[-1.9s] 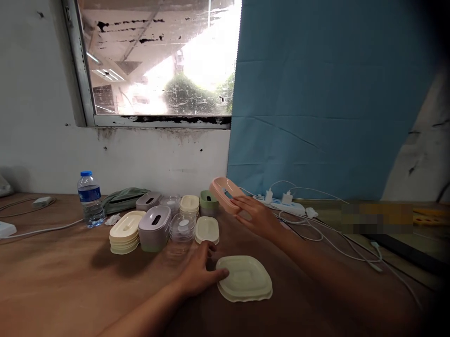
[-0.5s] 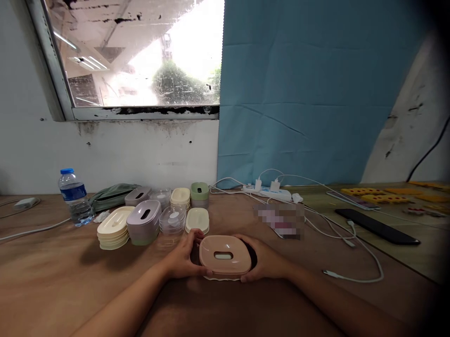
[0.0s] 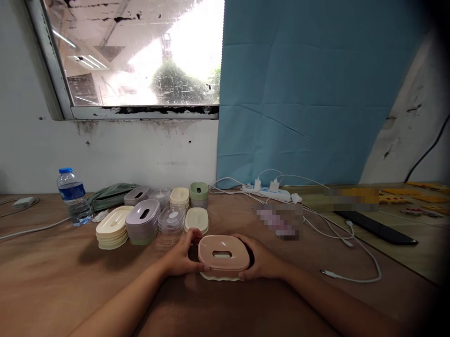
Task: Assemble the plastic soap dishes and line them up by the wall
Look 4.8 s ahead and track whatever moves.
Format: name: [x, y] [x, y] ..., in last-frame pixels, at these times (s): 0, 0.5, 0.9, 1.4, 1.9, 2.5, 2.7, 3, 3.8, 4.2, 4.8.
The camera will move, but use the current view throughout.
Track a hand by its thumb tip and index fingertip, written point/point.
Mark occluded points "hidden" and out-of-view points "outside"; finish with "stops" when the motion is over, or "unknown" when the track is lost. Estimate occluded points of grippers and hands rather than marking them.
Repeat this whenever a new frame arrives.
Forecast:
pale green soap dish base: [221, 277] [223, 279] [231, 282] stops
clear lid with round sticker: [172, 218] [172, 218] [175, 219] [175, 216] [195, 213] [223, 243] [225, 244] [225, 246] [220, 246] [220, 245] [223, 252]
left hand: [207, 273]/[204, 238] [207, 278]/[206, 241] [179, 226]/[182, 217] [174, 223]/[176, 215] [183, 225]/[179, 218] [197, 234]/[195, 225] [205, 258]/[200, 232] [212, 270]/[202, 232] [220, 272]/[228, 263] [218, 282]/[224, 262] [209, 262]/[203, 231]
right hand: [240, 280]/[228, 239] [247, 280]/[229, 238] [242, 230]/[243, 236] [241, 232]/[248, 241] [239, 236]/[241, 219] [241, 263]/[234, 222] [242, 261]/[235, 225] [249, 253]/[237, 221] [230, 249]/[218, 233] [236, 240]/[220, 227] [243, 275]/[226, 239]

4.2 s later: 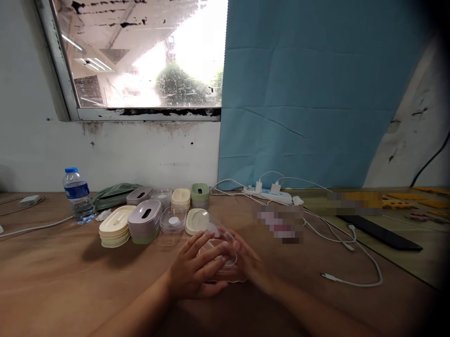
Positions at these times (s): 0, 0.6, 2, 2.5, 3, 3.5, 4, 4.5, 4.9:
pink slotted soap dish insert: [226, 264] [226, 264] [216, 264] [225, 262] [234, 217] [231, 200] [231, 200] [237, 201] [237, 201]
pale green soap dish base: [232, 281] [232, 281] [220, 288] [227, 287] hidden hidden hidden hidden hidden
clear lid with round sticker: [220, 245] [222, 253] [215, 259] [224, 256] [235, 211] [232, 197] [232, 196] [237, 197] [237, 197]
left hand: [218, 281]/[223, 262] [209, 261]/[203, 231] [196, 280]/[204, 238] [202, 281]/[205, 238] [203, 267]/[206, 243] [204, 268]/[209, 247] [199, 257]/[207, 245] [198, 251]/[203, 231] [198, 251]/[202, 231]
right hand: [236, 241]/[221, 228] [242, 275]/[226, 240] [230, 291]/[221, 252] [241, 287]/[229, 248] [233, 219]/[241, 213] [230, 205]/[238, 196] [228, 203]/[234, 192] [204, 201]/[203, 192] [205, 198]/[202, 194]

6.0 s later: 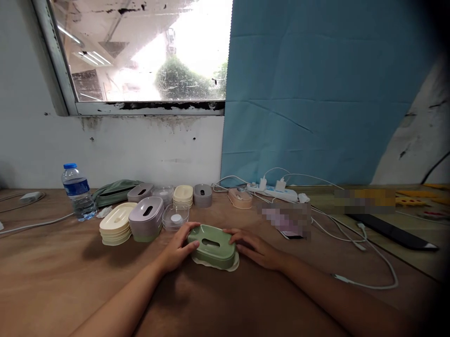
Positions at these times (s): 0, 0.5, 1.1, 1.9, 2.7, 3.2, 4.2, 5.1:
clear lid with round sticker: [176, 217] [176, 217] [176, 217] [182, 220] [195, 201] [212, 232] [247, 236] [219, 240]
left hand: [198, 241]/[200, 225] [205, 257]/[206, 232] [199, 222]/[203, 216] [190, 217]/[191, 212] [173, 192]/[166, 189] [190, 221]/[185, 219] [205, 253]/[206, 229] [206, 248]/[198, 225]
right hand: [238, 247]/[230, 244] [236, 266]/[235, 240] [236, 269]/[233, 245] [236, 272]/[232, 246] [237, 265]/[231, 227] [237, 253]/[240, 219] [242, 260]/[245, 225] [232, 258]/[227, 231]

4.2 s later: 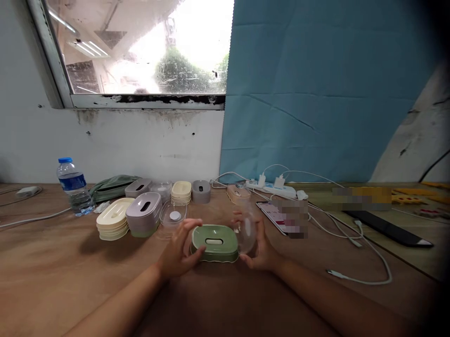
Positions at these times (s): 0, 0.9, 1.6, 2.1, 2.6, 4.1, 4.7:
green slotted soap dish insert: [214, 242] [216, 241] [216, 242] [217, 246] [237, 189] [241, 186] [241, 186]
pale green soap dish base: [214, 260] [216, 259] [216, 260] [216, 264] [233, 200] hidden hidden
clear lid with round sticker: [245, 232] [216, 235] [216, 235] [218, 239] [239, 186] [241, 182] [241, 182]
left hand: [202, 248]/[203, 224] [203, 243]/[196, 221] [207, 249]/[203, 223] [205, 252]/[204, 225] [195, 228]/[191, 216] [193, 233]/[196, 226] [178, 226]/[186, 214]
right hand: [239, 255]/[242, 221] [229, 253]/[225, 227] [233, 257]/[228, 230] [236, 269]/[229, 233] [236, 203]/[251, 189] [204, 198]/[206, 186] [211, 201]/[212, 195]

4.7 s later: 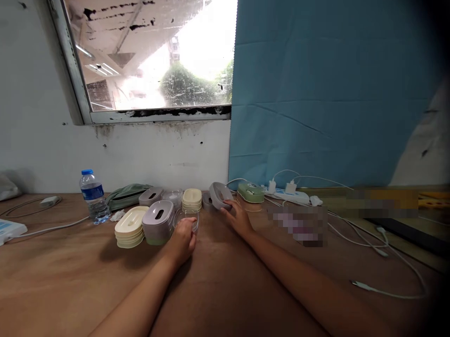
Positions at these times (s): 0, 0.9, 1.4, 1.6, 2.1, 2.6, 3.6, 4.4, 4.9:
grey slotted soap dish insert: [221, 196] [230, 268] [236, 270] [235, 270] [237, 271] [237, 266] [242, 255] [229, 267] [233, 269]
clear lid with round sticker: [188, 220] [209, 213] [213, 225] [212, 230] [220, 231] [220, 231] [220, 231] [219, 230] [220, 226]
cream soap dish base: [192, 195] [192, 195] [192, 195] [192, 195] [192, 195] [196, 197] [232, 279] [227, 291] [230, 296]
left hand: [192, 235]/[199, 223] [195, 223]/[190, 222] [200, 228]/[196, 229] [208, 240]/[211, 240] [199, 219]/[207, 209] [197, 208]/[204, 200] [209, 279]/[214, 262] [206, 238]/[213, 232] [206, 238]/[208, 233]
right hand: [223, 210]/[223, 203] [252, 286]/[248, 270] [256, 294]/[239, 253] [258, 309]/[232, 255] [260, 309]/[234, 255] [256, 301]/[233, 253] [257, 283]/[248, 243] [248, 300]/[233, 249] [253, 303]/[235, 250]

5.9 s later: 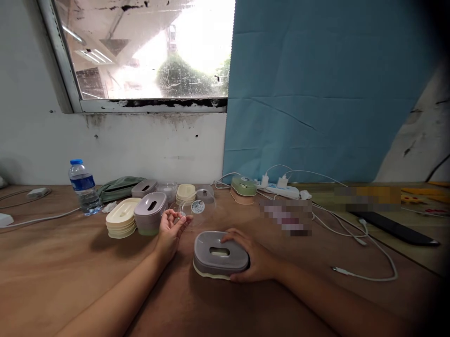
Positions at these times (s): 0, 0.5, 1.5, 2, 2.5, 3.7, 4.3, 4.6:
clear lid with round sticker: [198, 206] [198, 207] [198, 208] [199, 206] [245, 247] [220, 250] [221, 250] [226, 242]
cream soap dish base: [215, 275] [215, 276] [214, 279] [217, 280] hidden [220, 281] [220, 281] [226, 268]
left hand: [184, 218]/[175, 214] [185, 218]/[175, 215] [185, 219]/[175, 215] [193, 226]/[183, 220] [218, 273]/[225, 277] [206, 276]/[210, 231] [208, 278]/[213, 233] [210, 267]/[210, 229]
right hand: [235, 284]/[223, 245] [234, 281]/[223, 245] [235, 288]/[222, 248] [232, 266]/[225, 238] unknown

